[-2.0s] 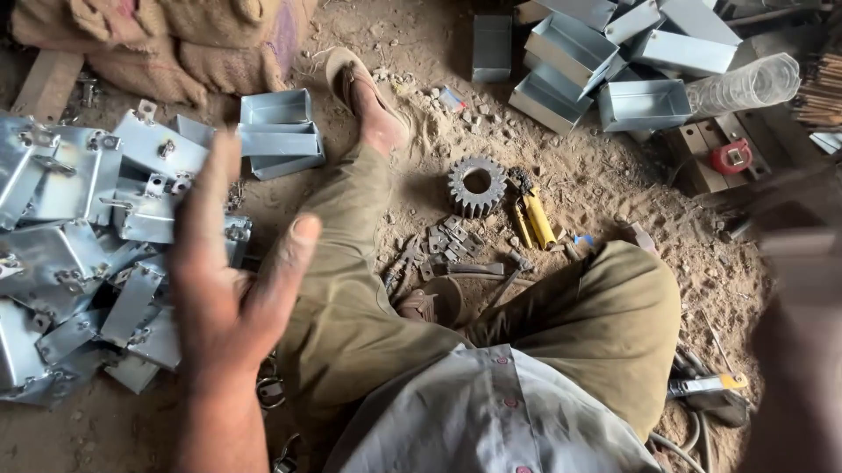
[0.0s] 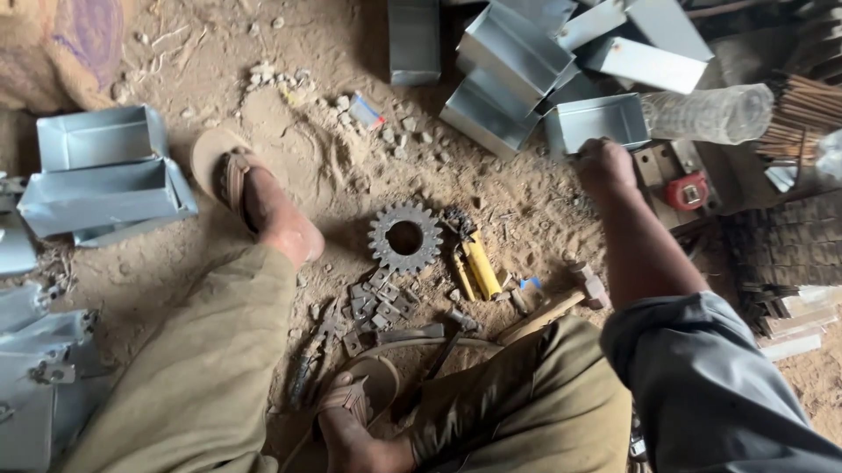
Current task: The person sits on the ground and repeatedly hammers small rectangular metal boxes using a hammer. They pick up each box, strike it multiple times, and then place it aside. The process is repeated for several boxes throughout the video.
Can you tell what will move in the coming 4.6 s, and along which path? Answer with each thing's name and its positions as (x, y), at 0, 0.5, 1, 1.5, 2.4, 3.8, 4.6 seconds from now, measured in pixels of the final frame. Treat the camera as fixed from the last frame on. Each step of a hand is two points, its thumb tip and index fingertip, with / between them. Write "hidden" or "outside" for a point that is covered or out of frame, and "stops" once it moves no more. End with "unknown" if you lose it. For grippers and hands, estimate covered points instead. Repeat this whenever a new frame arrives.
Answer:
open rectangular sheet-metal box: (597, 125) (524, 243) outside outside outside outside outside
ball-peen hammer with metal handle: (445, 347) (445, 347) hidden hidden hidden (454, 372) hidden
right hand: (575, 161)/(581, 157) (545, 235)/(537, 242) (497, 388)/(490, 410) outside outside (444, 357)/(445, 371) unknown

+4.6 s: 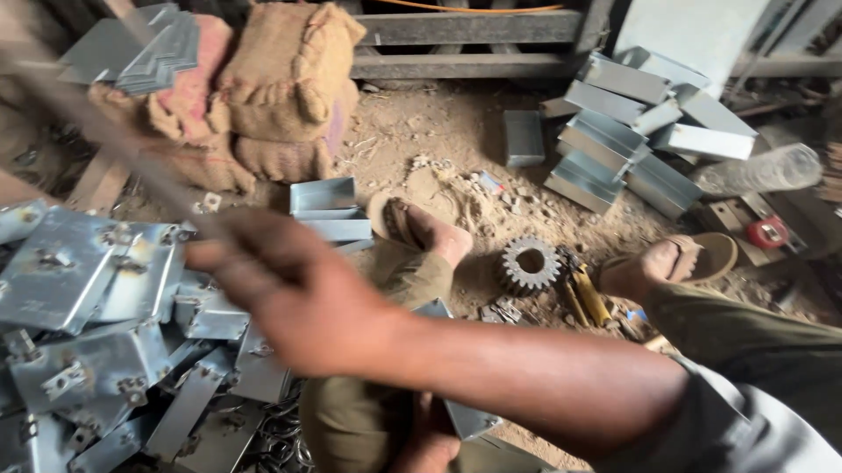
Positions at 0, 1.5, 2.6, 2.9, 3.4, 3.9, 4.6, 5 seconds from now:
open rectangular sheet-metal box: (460, 410) (421, 383) (535, 249) stops
left hand: (418, 365)/(452, 360) (395, 370)/(438, 363) (549, 274)/(516, 228) (558, 273)/(503, 220) (535, 359)/(509, 327) (528, 379)/(527, 344) (519, 367)/(504, 347) (524, 368)/(507, 346)
right hand: (199, 253)/(197, 271) outside (636, 268)/(613, 250) (632, 253)/(611, 234) (649, 237)/(645, 221) (663, 251)/(660, 239) (675, 262)/(670, 250) (677, 262)/(672, 252)

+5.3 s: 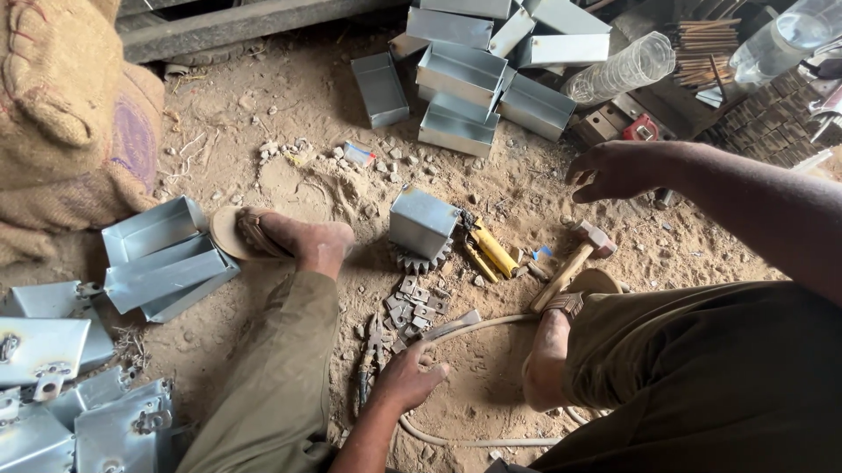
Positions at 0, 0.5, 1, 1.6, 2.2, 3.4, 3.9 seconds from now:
left hand: (447, 371)/(429, 345) (443, 374)/(425, 342) (443, 376)/(426, 341) (444, 354)/(421, 326) (148, 456)/(202, 348) outside/(228, 445) (462, 449)/outside
right hand: (572, 199)/(567, 184) (571, 201)/(564, 185) (597, 193)/(561, 175) (599, 191)/(573, 172) (574, 195)/(569, 179) (758, 201)/outside (518, 419)/(485, 333)

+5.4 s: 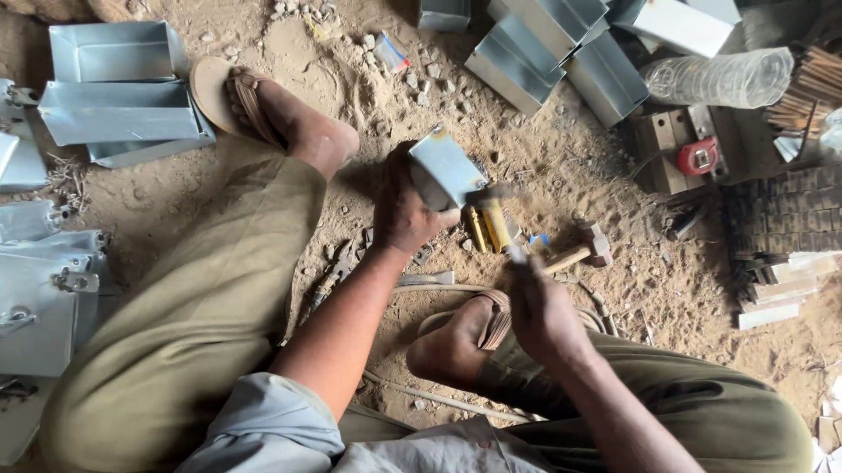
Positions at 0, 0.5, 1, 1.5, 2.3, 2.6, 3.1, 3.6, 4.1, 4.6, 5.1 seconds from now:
open rectangular sheet-metal box: (446, 171) (443, 169) (426, 246) (410, 257) (407, 252) (423, 246) (462, 221) (440, 254) (414, 259) (419, 177) (433, 175)
ball-peen hammer with metal handle: (505, 234) (518, 238) (553, 190) (443, 227) (455, 223) (484, 214) (524, 211) (515, 204) (545, 198) (538, 202) (456, 226)
left hand: (458, 202)/(408, 147) (455, 198)/(410, 144) (429, 231)/(429, 221) (415, 241)/(415, 230) (415, 236)/(417, 230) (436, 247)/(419, 212) (482, 279)/(419, 180) (423, 262)/(435, 225) (373, 219)/(409, 198) (418, 209)/(414, 193) (425, 206)/(413, 189)
right hand: (558, 273)/(555, 262) (531, 280)/(532, 262) (553, 242)/(553, 226) (466, 249)/(466, 240) (483, 257)/(484, 256) (470, 249)/(470, 257) (505, 242)/(497, 239) (503, 233)/(498, 232) (550, 257)/(537, 234) (550, 273)/(550, 238) (487, 273)/(488, 250)

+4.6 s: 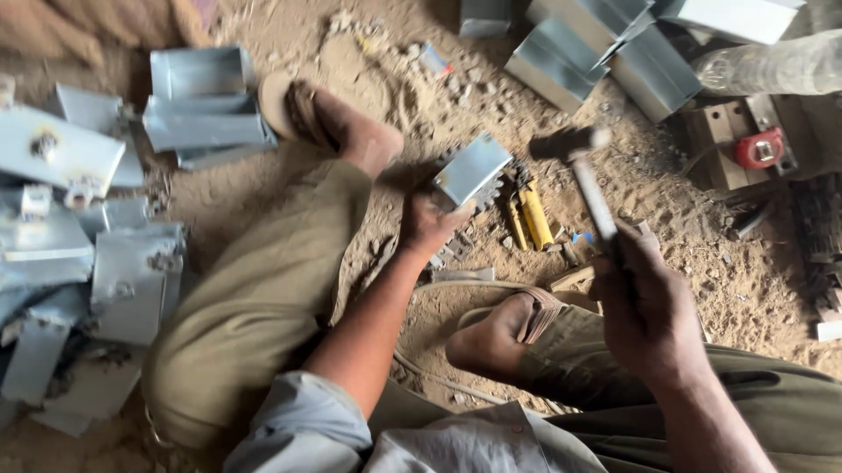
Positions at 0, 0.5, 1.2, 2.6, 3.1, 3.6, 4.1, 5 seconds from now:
open rectangular sheet-metal box: (471, 172) (485, 170) (459, 199) (471, 213) (499, 263) (474, 208) (462, 179) (460, 182)
ball-peen hammer with metal handle: (592, 194) (508, 218) (569, 181) (555, 242) (576, 221) (569, 186) (841, 328) (648, 208)
left hand: (470, 204)/(466, 188) (476, 201)/(465, 184) (458, 217)/(447, 192) (439, 187)/(448, 192) (461, 262)/(440, 203) (464, 241)/(454, 202) (464, 163)/(461, 143) (458, 181)/(464, 161)
right hand: (604, 266)/(605, 231) (538, 264)/(539, 243) (568, 235)/(563, 225) (538, 255)/(525, 260) (548, 264)/(547, 274) (566, 229)/(568, 231) (706, 280)/(683, 267) (592, 236)/(605, 232)

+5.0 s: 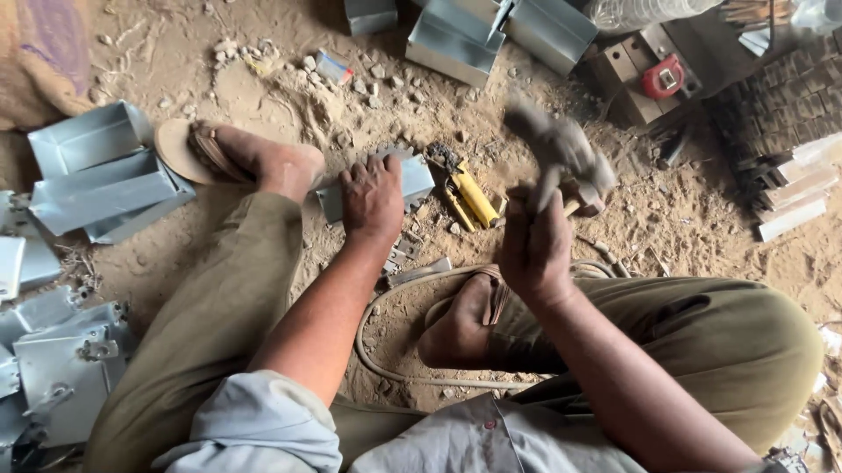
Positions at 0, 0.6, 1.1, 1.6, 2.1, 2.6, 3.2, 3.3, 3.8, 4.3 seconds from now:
open rectangular sheet-metal box: (389, 187) (415, 157) (415, 172) (412, 174) (408, 176) (403, 181) (400, 189) (416, 226) (398, 243) (404, 245)
ball-peen hammer with metal handle: (553, 171) (508, 179) (575, 179) (430, 206) (498, 182) (492, 173) (508, 160) (486, 171) (437, 190) (437, 204)
left hand: (387, 186)/(387, 165) (413, 199)/(395, 172) (414, 204)/(395, 172) (408, 204)/(398, 178) (402, 208)/(395, 173) (402, 211)/(395, 187) (392, 225)/(394, 194) (390, 253)/(405, 230) (397, 234)/(404, 228) (405, 236)/(410, 239)
right hand: (510, 211)/(522, 203) (519, 233)/(516, 230) (484, 243)/(485, 233) (469, 231)/(474, 232) (525, 216)/(524, 216) (526, 198)/(524, 200) (501, 209)/(503, 194) (474, 223)/(479, 204) (437, 229)/(442, 228) (465, 239)/(469, 241)

